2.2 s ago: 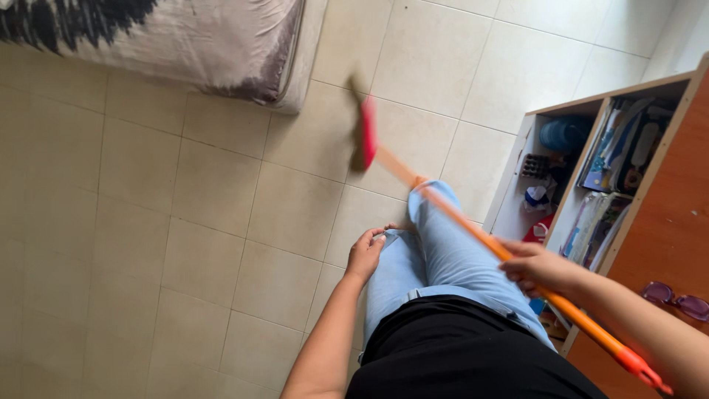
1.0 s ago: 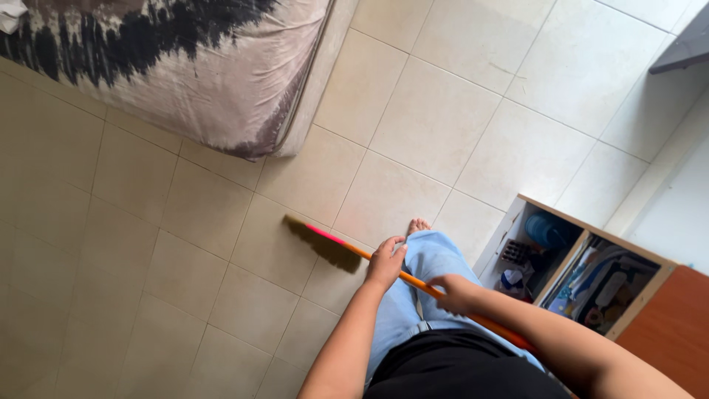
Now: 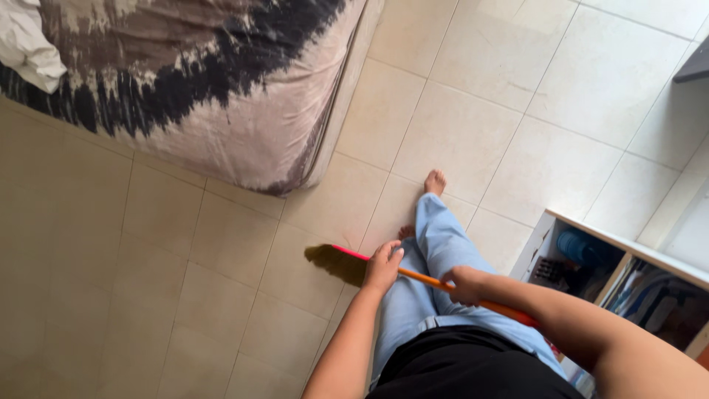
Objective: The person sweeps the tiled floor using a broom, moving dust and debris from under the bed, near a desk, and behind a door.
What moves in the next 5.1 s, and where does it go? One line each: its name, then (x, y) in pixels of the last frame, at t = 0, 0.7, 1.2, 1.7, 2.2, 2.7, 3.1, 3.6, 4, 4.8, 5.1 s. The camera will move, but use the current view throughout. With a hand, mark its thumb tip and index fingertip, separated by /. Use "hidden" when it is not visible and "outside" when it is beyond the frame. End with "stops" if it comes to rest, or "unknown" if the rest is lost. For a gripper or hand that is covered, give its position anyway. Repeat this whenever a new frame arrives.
orange-handled broom with pink head: (417, 276) (514, 80) (526, 151) (558, 154) (462, 247) (539, 156) (443, 330) (533, 148) (625, 230) (628, 239) (672, 68)
left hand: (401, 251)/(398, 242) (414, 190)/(410, 183) (427, 165)/(422, 159) (460, 146)/(459, 140) (479, 113)/(481, 108) (478, 105)/(479, 102) (476, 134)/(477, 131) (484, 130)/(485, 126) (528, 135)/(525, 130) (616, 124)/(610, 123) (660, 34)/(659, 34)
right hand: (457, 300)/(440, 285) (546, 146)/(543, 125) (560, 183)/(548, 171) (553, 275)/(561, 264) (454, 251)/(450, 255) (478, 216)/(498, 213) (428, 323)/(424, 322) (512, 137)/(514, 141) (556, 282)/(575, 281) (586, 262)/(587, 263) (638, 73)/(646, 76)

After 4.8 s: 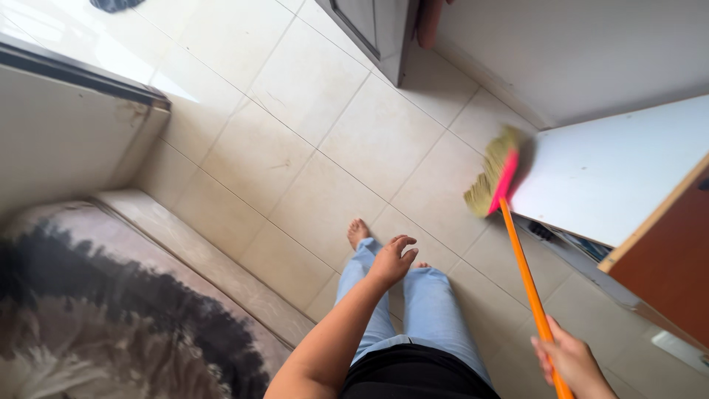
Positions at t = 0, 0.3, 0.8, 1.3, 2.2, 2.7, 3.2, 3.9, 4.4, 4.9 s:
orange-handled broom with pink head: (522, 264) (384, 194) (451, 283) (462, 164) (401, 148) (466, 207) (465, 208) (461, 216) (471, 196) (418, 183)
dark grey door with lever handle: (371, 31) (371, 31) (371, 31) (371, 31) outside outside outside outside outside outside
left hand: (415, 252)/(413, 243) (356, 209)/(356, 201) (383, 120)/(385, 111) outside outside outside/(231, 4) (286, 17)/outside (198, 59)/(176, 16) (132, 105)/(101, 82) (87, 114)/(32, 99)
right hand: (530, 332)/(534, 308) (379, 232)/(385, 207) (471, 345)/(480, 337) (466, 171)/(466, 175) (403, 195)/(413, 171) (455, 263)/(477, 246) (447, 250)/(467, 238) (446, 247)/(469, 233) (467, 250)/(475, 245) (406, 189)/(407, 196)

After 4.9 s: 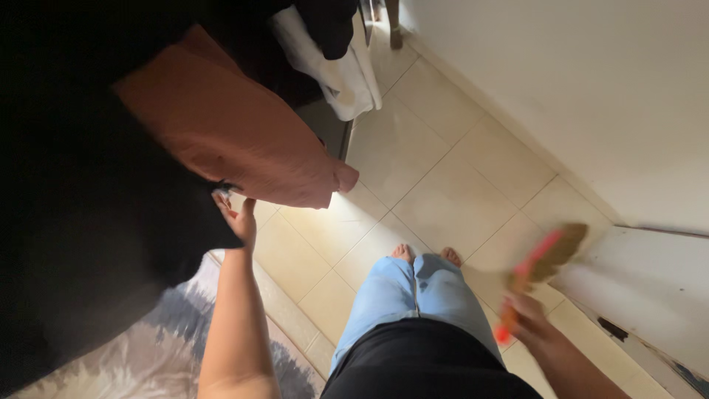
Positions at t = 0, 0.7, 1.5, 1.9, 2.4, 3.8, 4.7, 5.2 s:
orange-handled broom with pink head: (518, 286) (545, 265) (504, 218) (524, 232) (465, 129) (500, 172) (478, 202) (514, 246)
dark grey door with lever handle: (238, 61) (331, 110) stops
left hand: (252, 197)/(217, 184) (369, 256)/(356, 239) (396, 225)/(393, 216) (433, 212)/(428, 204) (419, 211)/(413, 206) (448, 306)/(440, 297) (455, 326)/(447, 318) (457, 311)/(448, 302)
right hand: (504, 289)/(506, 296) (553, 358)/(561, 342) (532, 307)/(534, 289) (527, 235)/(525, 235) (498, 174)/(489, 154) (521, 213)/(517, 194) (501, 233)/(496, 223) (634, 312)/(616, 278)

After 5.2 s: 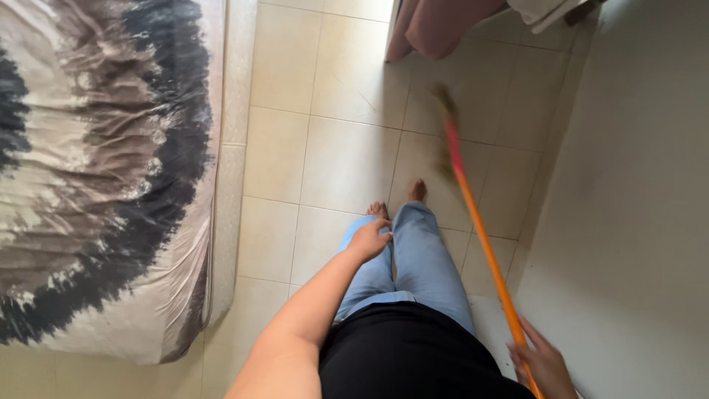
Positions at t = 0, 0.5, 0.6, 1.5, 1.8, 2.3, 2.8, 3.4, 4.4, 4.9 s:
orange-handled broom with pink head: (483, 238) (417, 206) (407, 175) (467, 196) (440, 253) (412, 145) (386, 286) (353, 273) (340, 119) (336, 381)
left hand: (391, 235)/(389, 224) (377, 238)/(372, 229) (376, 236)/(371, 227) (430, 242)/(420, 238) (445, 246)/(436, 242) (435, 252)/(428, 248) (408, 290)/(402, 290) (385, 292)/(386, 287) (364, 264)/(360, 264) (346, 332)/(352, 333)
right hand: (509, 346)/(517, 320) (424, 219)/(428, 225) (428, 203)/(423, 202) (583, 216)/(555, 194) (486, 243)/(468, 235) (515, 151)/(489, 128) (421, 267)/(410, 263) (427, 258)/(407, 238) (391, 112)/(390, 107) (360, 343)/(349, 337)

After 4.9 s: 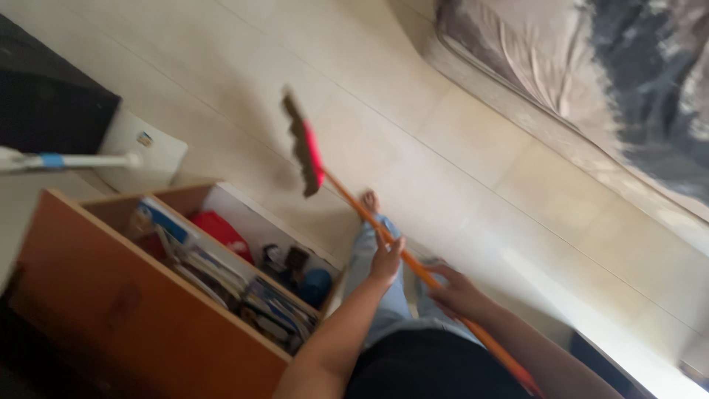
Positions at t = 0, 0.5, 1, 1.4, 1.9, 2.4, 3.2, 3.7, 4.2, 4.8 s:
orange-handled broom with pink head: (374, 223) (443, 193) (449, 201) (242, 107) (337, 25) outside outside (374, 111) (337, 128) (489, 283)
left hand: (403, 240)/(384, 229) (356, 183)/(357, 183) (385, 184)/(381, 178) (266, 125)/(261, 123) (279, 123)/(279, 121) (303, 101)/(304, 97) (258, 123)/(261, 129) (298, 104)/(303, 105) (321, 138)/(322, 134) (376, 180)/(375, 174)
right hand: (429, 292)/(423, 267) (477, 249)/(477, 236) (509, 304)/(509, 285) (266, 132)/(269, 127) (363, 64)/(359, 73) unknown

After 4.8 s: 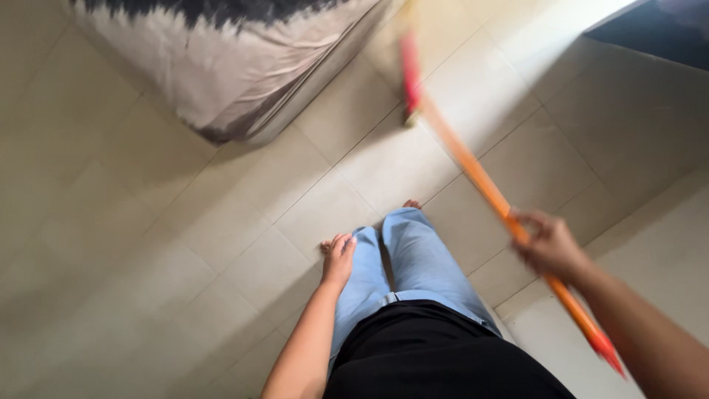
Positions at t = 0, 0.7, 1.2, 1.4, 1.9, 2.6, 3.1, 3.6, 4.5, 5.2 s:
orange-handled broom with pink head: (474, 172) (563, 160) (551, 330) (549, 216) (579, 275) outside (686, 143) (584, 166) (521, 209) (573, 234)
dark grey door with lever handle: (659, 28) (659, 28) (659, 28) (659, 28) (659, 28) outside outside outside outside outside
left hand: (354, 242)/(351, 238) (418, 205)/(411, 201) (458, 161)/(451, 163) (478, 118)/(468, 121) outside outside outside outside outside outside
right hand: (514, 243)/(511, 218) (563, 237)/(567, 216) (533, 346)/(531, 351) (529, 224)/(530, 226) (520, 321)/(531, 320) (694, 110)/(695, 113) (628, 141)/(639, 147) (514, 176)/(533, 184) (480, 192)/(492, 207) (533, 218)/(541, 232)

